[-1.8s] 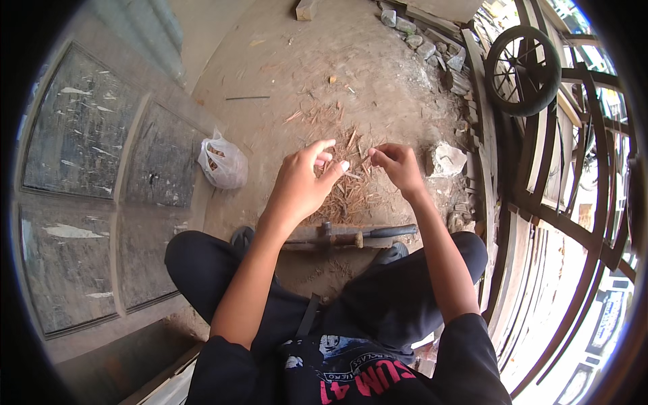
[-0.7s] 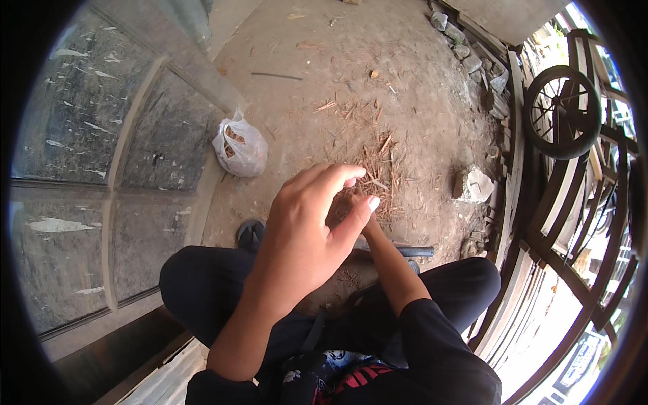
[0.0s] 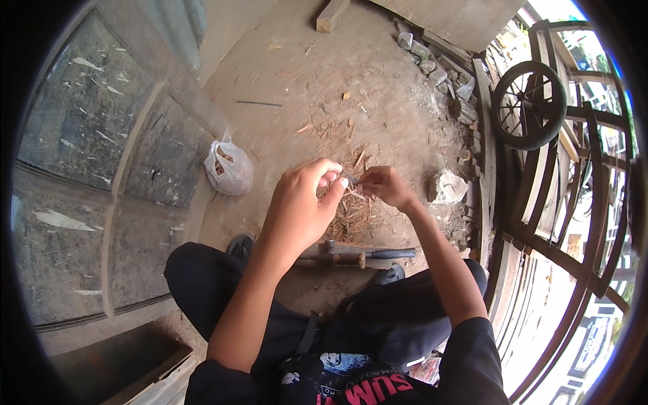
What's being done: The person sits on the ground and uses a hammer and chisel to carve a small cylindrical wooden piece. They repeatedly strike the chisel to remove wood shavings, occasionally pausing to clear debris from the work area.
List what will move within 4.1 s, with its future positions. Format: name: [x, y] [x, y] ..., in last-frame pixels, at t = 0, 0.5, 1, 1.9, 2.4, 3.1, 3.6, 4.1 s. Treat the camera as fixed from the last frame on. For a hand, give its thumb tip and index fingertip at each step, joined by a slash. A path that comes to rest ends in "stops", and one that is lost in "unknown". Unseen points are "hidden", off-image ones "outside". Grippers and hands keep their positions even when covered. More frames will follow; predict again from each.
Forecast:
small gray-brown wood chip: [354, 183] [373, 194] [371, 194] [381, 181] [381, 184] [383, 188] [377, 187] [382, 189]
left hand: [346, 182]/[337, 170] [372, 193]/[367, 188] [368, 193]/[364, 189] [371, 183]/[370, 168] [376, 191]/[373, 186] stops
right hand: [360, 188]/[361, 186] [385, 204]/[381, 197] [379, 201]/[378, 198] [387, 187]/[385, 186] [387, 195]/[386, 193] [404, 188]/[397, 181] [385, 205]/[390, 193] [388, 206]/[385, 199]

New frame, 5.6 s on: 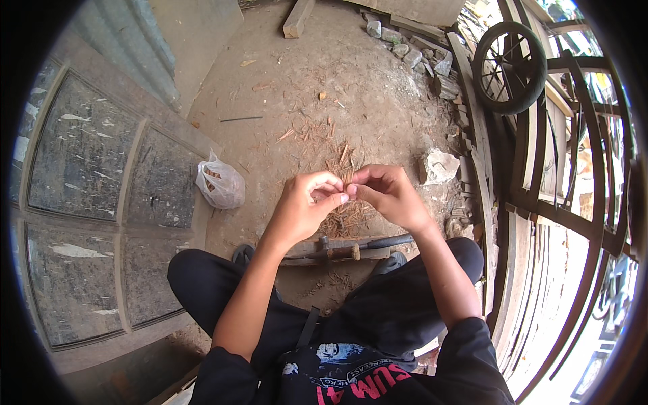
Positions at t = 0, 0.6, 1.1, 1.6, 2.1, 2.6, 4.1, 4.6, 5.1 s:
small gray-brown wood chip: [345, 186] [346, 182] [355, 178] [358, 182] [356, 180] [368, 157] [365, 180] [355, 181] [364, 200]
left hand: [346, 196]/[344, 192] [344, 192]/[343, 186] [347, 193]/[347, 186] [348, 197]/[348, 190] [351, 196]/[348, 197] [347, 200]/[344, 199] [354, 187]/[351, 178] [307, 156]/[299, 135] [291, 161]/[297, 150]
right hand: [353, 189]/[350, 188] [352, 191]/[349, 182] [365, 171]/[359, 168] [367, 170]/[364, 177] [357, 181]/[355, 184] [368, 166]/[372, 168] [375, 174]/[374, 172] [364, 178]/[361, 174] [365, 203]/[364, 200]

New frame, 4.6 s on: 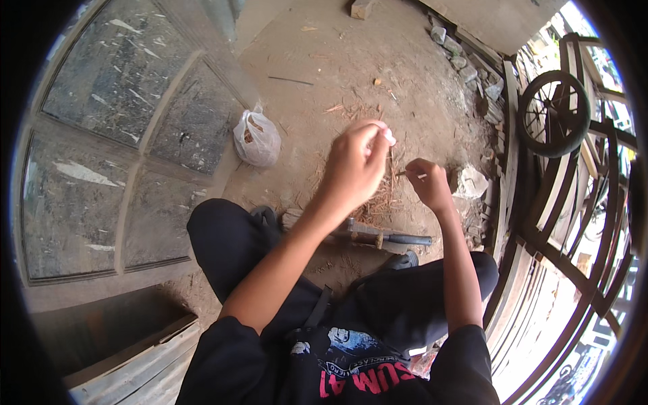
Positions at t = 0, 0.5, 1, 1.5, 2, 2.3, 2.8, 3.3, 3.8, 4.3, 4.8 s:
small gray-brown wood chip: [402, 173] [396, 194] hidden hidden hidden hidden hidden hidden hidden hidden hidden
long pale wood sliver: [386, 143] [386, 143] [386, 143] [386, 143] [386, 143] [387, 141] [381, 146] [402, 128] [405, 202] [343, 207] hidden
left hand: [387, 136]/[380, 113] [380, 135]/[382, 127] [365, 118]/[374, 129] [332, 111]/[342, 121] [327, 120]/[333, 126] [329, 117]/[330, 124] [341, 120]/[344, 124] [386, 145]/[382, 132] [389, 196]/[387, 192] [337, 205]/[332, 203] [324, 224]/[324, 221]
right hand: [412, 173]/[410, 168] [395, 196]/[395, 193] [352, 194]/[357, 185] [345, 190]/[346, 184] [366, 161]/[377, 154] [373, 156]/[380, 152] [385, 151]/[385, 150] [408, 148]/[401, 145] [395, 212]/[383, 207] [372, 239]/[381, 227] [356, 250]/[369, 234]

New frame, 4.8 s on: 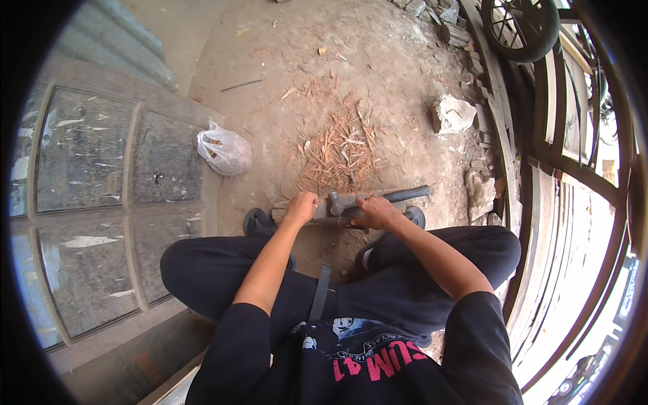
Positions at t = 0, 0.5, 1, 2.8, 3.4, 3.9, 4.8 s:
wooden-handled chisel: [345, 219] [342, 218] [337, 201] [300, 199] [292, 193] [287, 190] [296, 188]
left hand: [315, 206]/[315, 203] [312, 204]/[312, 197] [339, 215]/[339, 196] [313, 198]/[310, 194] [315, 188]/[304, 185] [304, 180]/[299, 176] [320, 190]/[311, 181]
right hand: [352, 222]/[361, 202] [354, 230]/[361, 217] [332, 199]/[342, 199] [396, 196]/[390, 189] [395, 200]/[392, 190] [393, 205]/[392, 193] [392, 207]/[392, 194]

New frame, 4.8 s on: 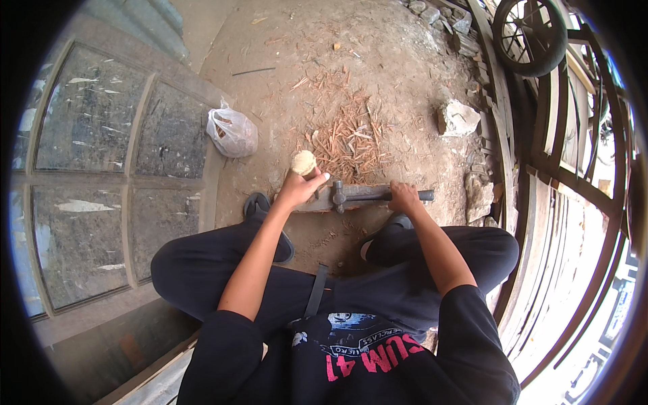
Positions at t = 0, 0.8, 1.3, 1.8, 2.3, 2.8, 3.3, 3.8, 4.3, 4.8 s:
ball-peen hammer: [379, 196] [379, 201] [379, 201] [379, 201] [380, 200] [378, 200] [366, 204] [391, 165] [370, 194] [397, 176]
wooden-handled chisel: [306, 170] [315, 176] [312, 177] [311, 177] [312, 179] [312, 178] [318, 178] [322, 173] [325, 172] [327, 175]
right hand: [394, 202]/[394, 190] [391, 207]/[394, 199] [390, 207]/[393, 199] [391, 208]/[393, 200] [393, 206]/[394, 201] [392, 206]/[393, 201] [378, 210]/[377, 204] [399, 187]/[407, 186] [377, 219]/[383, 217] [395, 211]/[402, 221]

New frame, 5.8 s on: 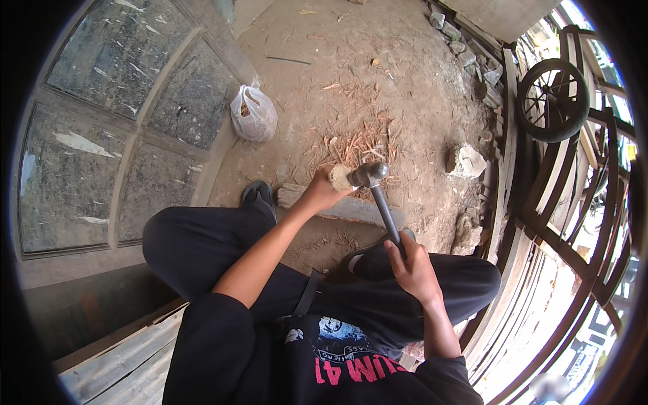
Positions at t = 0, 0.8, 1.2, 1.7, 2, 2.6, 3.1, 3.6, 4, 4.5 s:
ball-peen hammer: [387, 216] [385, 210] [378, 211] [370, 208] [349, 211] [341, 209] [360, 207] stops
wooden-handled chisel: [339, 180] [335, 181] [336, 181] [318, 173] [318, 177] [308, 170] [315, 176] stops
left hand: [355, 189]/[351, 177] [350, 187]/[346, 176] [349, 187]/[343, 181] [337, 176]/[328, 172] [336, 182]/[330, 178] [329, 174]/[323, 170] [333, 179]/[327, 176] stops
right hand: [390, 244]/[397, 249] [390, 244]/[400, 244] [384, 239]/[392, 238] [369, 225]/[372, 235] [348, 222]/[353, 229] [341, 221]/[348, 226] [358, 215]/[360, 228] stops

